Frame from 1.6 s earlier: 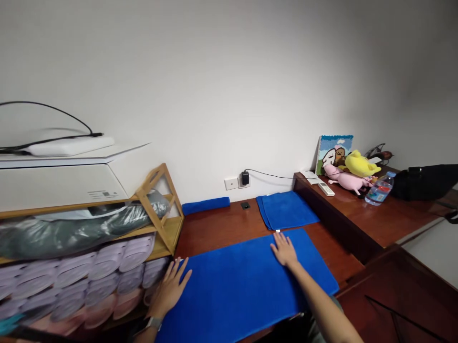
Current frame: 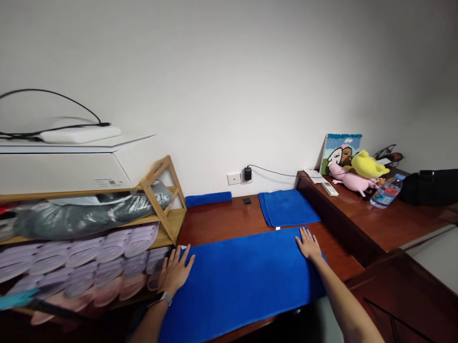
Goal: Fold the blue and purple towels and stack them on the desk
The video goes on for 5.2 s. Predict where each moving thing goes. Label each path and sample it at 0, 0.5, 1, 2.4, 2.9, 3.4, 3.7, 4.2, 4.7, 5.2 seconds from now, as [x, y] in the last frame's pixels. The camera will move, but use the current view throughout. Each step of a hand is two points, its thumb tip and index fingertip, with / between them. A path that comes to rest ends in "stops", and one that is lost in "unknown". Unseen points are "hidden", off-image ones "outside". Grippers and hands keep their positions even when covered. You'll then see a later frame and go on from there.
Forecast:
left hand: [191, 258]/[187, 246] [209, 253]/[209, 241] [197, 257]/[194, 245] [197, 306]/[196, 285] [197, 277]/[200, 263] [187, 260]/[184, 247] [187, 262]/[184, 250] [206, 255]/[203, 242] [195, 257]/[192, 244] [234, 248]/[232, 237]
right hand: [297, 237]/[301, 228] [263, 239]/[265, 229] [297, 235]/[301, 227] [275, 272]/[276, 256] [272, 253]/[274, 242] [290, 237]/[295, 229] [297, 237]/[302, 229] [263, 241]/[266, 230] [301, 237]/[305, 230] [248, 244]/[249, 233]

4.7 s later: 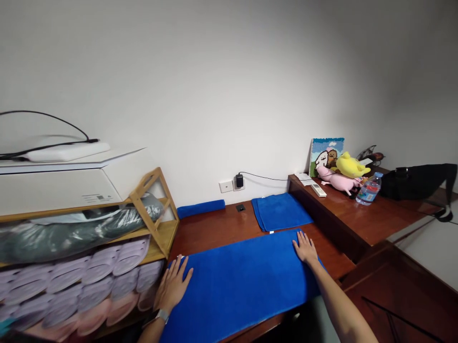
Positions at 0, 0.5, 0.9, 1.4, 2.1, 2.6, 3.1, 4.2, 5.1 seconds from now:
left hand: [188, 271]/[185, 257] [228, 257]/[227, 246] [193, 269]/[191, 255] [195, 268]/[193, 255] [223, 260]/[220, 248] [201, 271]/[200, 258] [233, 280]/[230, 264] [227, 266]/[226, 253] [180, 274]/[179, 261]
right hand: [294, 241]/[299, 233] [243, 252]/[244, 240] [292, 239]/[296, 231] [283, 240]/[285, 231] [267, 245]/[269, 235] [279, 241]/[280, 232] [253, 271]/[252, 256] [252, 253]/[252, 242] [298, 235]/[299, 231]

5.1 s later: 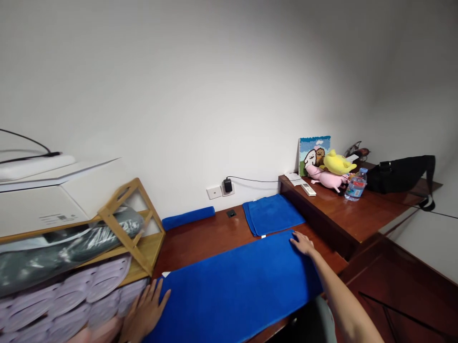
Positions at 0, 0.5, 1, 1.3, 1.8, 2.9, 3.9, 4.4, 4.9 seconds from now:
blue towel: [236, 289] [229, 281] [233, 297] [218, 306] [189, 337] [147, 337] outside [218, 290] [218, 287]
left hand: [165, 293]/[165, 279] [308, 300]/[309, 288] [321, 287]/[325, 284] [284, 290]/[287, 286] outside outside [74, 341]/[90, 320] [185, 253]/[185, 256] [200, 271]/[201, 260]
right hand: [291, 237]/[292, 232] [291, 228]/[292, 230] [294, 230]/[295, 234] [267, 227]/[268, 229] [155, 285]/[154, 290] [201, 251]/[207, 243] [259, 258]/[261, 252] [237, 231]/[236, 234] [229, 251]/[227, 243]

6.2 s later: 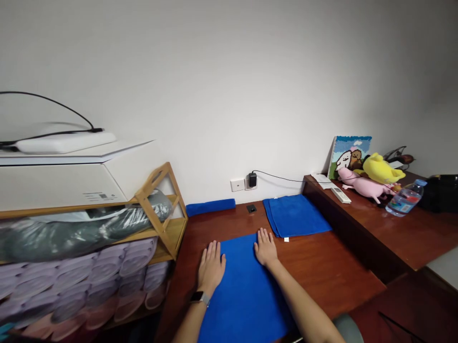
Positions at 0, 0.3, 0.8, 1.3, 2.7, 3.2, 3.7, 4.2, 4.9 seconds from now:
left hand: [224, 255]/[220, 242] [235, 258]/[235, 245] [220, 258]/[220, 245] [217, 251]/[213, 240] [211, 307]/[209, 285] [229, 318]/[225, 294] [240, 296]/[241, 276] [212, 304]/[208, 283] [216, 260]/[212, 248]
right hand: [253, 243]/[256, 231] [238, 252]/[239, 241] [245, 245]/[247, 234] [252, 239]/[255, 229] [271, 275]/[274, 260] [258, 297]/[257, 276] [247, 291]/[246, 271] [269, 279]/[270, 262] [257, 245]/[260, 234]

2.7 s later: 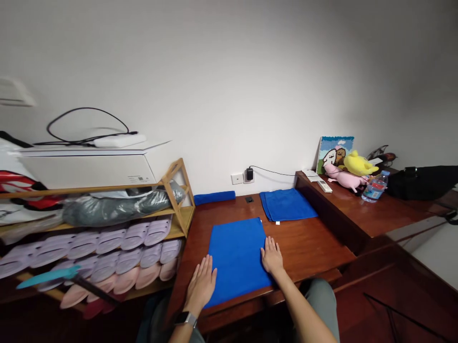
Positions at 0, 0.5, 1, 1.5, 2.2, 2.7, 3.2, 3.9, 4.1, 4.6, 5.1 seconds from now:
left hand: [215, 269]/[213, 255] [228, 276]/[226, 261] [237, 261]/[238, 248] [215, 267]/[212, 254] [218, 239]/[215, 230] [228, 235]/[224, 226] [227, 244]/[227, 234] [223, 248]/[222, 237] [232, 238]/[232, 230] [212, 243]/[208, 234] [221, 265]/[220, 253]
right hand: [262, 248]/[266, 238] [251, 262]/[251, 249] [242, 257]/[242, 244] [260, 250]/[262, 239] [252, 227]/[255, 220] [241, 229]/[244, 221] [247, 238]/[248, 228] [243, 237]/[245, 227] [235, 233]/[236, 225] [254, 229]/[256, 220] [251, 252]/[254, 240]

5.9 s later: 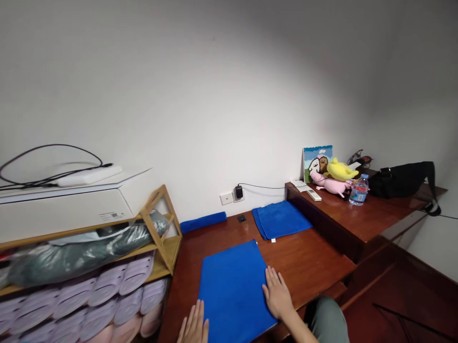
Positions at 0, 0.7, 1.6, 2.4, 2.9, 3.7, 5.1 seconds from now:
left hand: [202, 324]/[203, 301] [211, 272]/[209, 261] [223, 269]/[219, 258] [219, 262]/[217, 253] [232, 273]/[233, 260] [236, 305]/[237, 287] [226, 266]/[228, 256]
right hand: [263, 286]/[264, 271] [245, 254]/[247, 244] [236, 258]/[237, 248] [236, 255]/[236, 244] [234, 268]/[234, 255] [238, 294]/[237, 278] [231, 259]/[232, 248]

